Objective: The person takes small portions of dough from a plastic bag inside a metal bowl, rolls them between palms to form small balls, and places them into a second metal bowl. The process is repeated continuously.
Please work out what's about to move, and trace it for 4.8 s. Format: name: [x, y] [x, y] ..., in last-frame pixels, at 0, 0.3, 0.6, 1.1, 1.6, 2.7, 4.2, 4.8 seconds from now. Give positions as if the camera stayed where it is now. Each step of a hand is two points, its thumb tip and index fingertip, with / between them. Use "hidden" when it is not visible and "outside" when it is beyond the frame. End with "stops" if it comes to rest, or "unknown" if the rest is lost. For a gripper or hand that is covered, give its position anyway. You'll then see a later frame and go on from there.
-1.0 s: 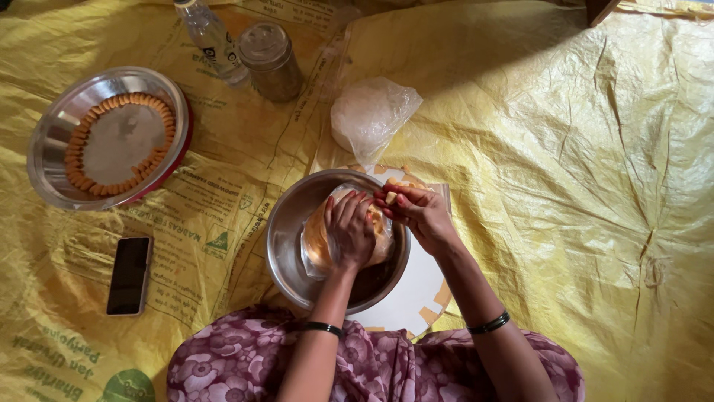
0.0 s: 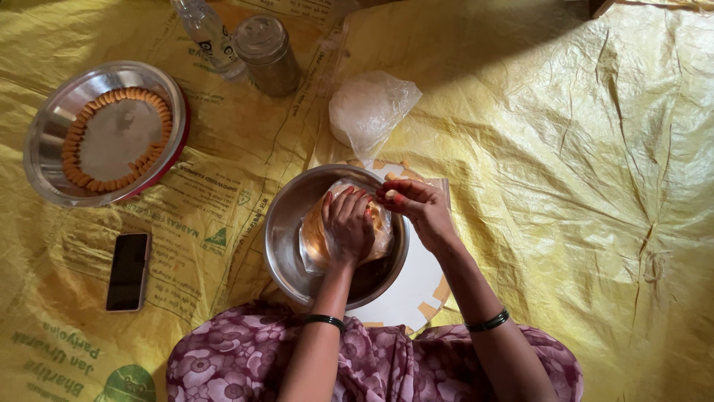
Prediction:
small yellow dough piece: hidden hidden hidden hidden hidden hidden [386, 197] [405, 188]
left hand: [367, 210]/[368, 198] [365, 209]/[367, 198] [366, 211]/[368, 198] [366, 210]/[368, 198] [365, 210]/[368, 198] [366, 197]/[366, 193] [381, 196]/[382, 201] [356, 208]/[356, 213]
right hand: [395, 195]/[389, 187] [394, 195]/[387, 187] [388, 202]/[385, 186] [393, 195]/[384, 187] [391, 199]/[385, 193] [390, 198]/[387, 187] [391, 198]/[392, 192] [411, 186]/[405, 178]

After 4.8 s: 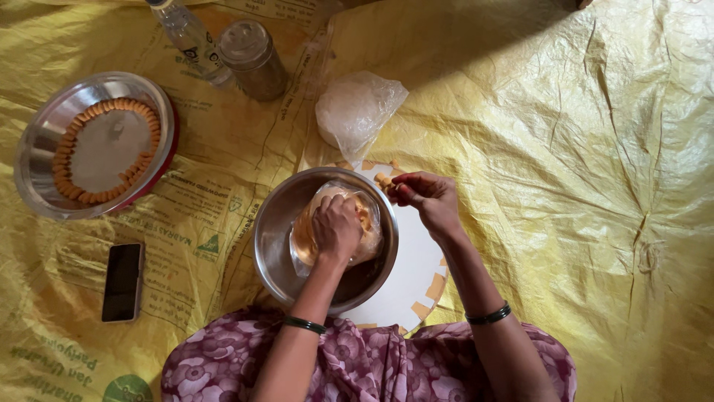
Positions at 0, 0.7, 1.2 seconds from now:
left hand: [348, 209]/[349, 214] [368, 202]/[363, 186] [367, 202]/[362, 187]

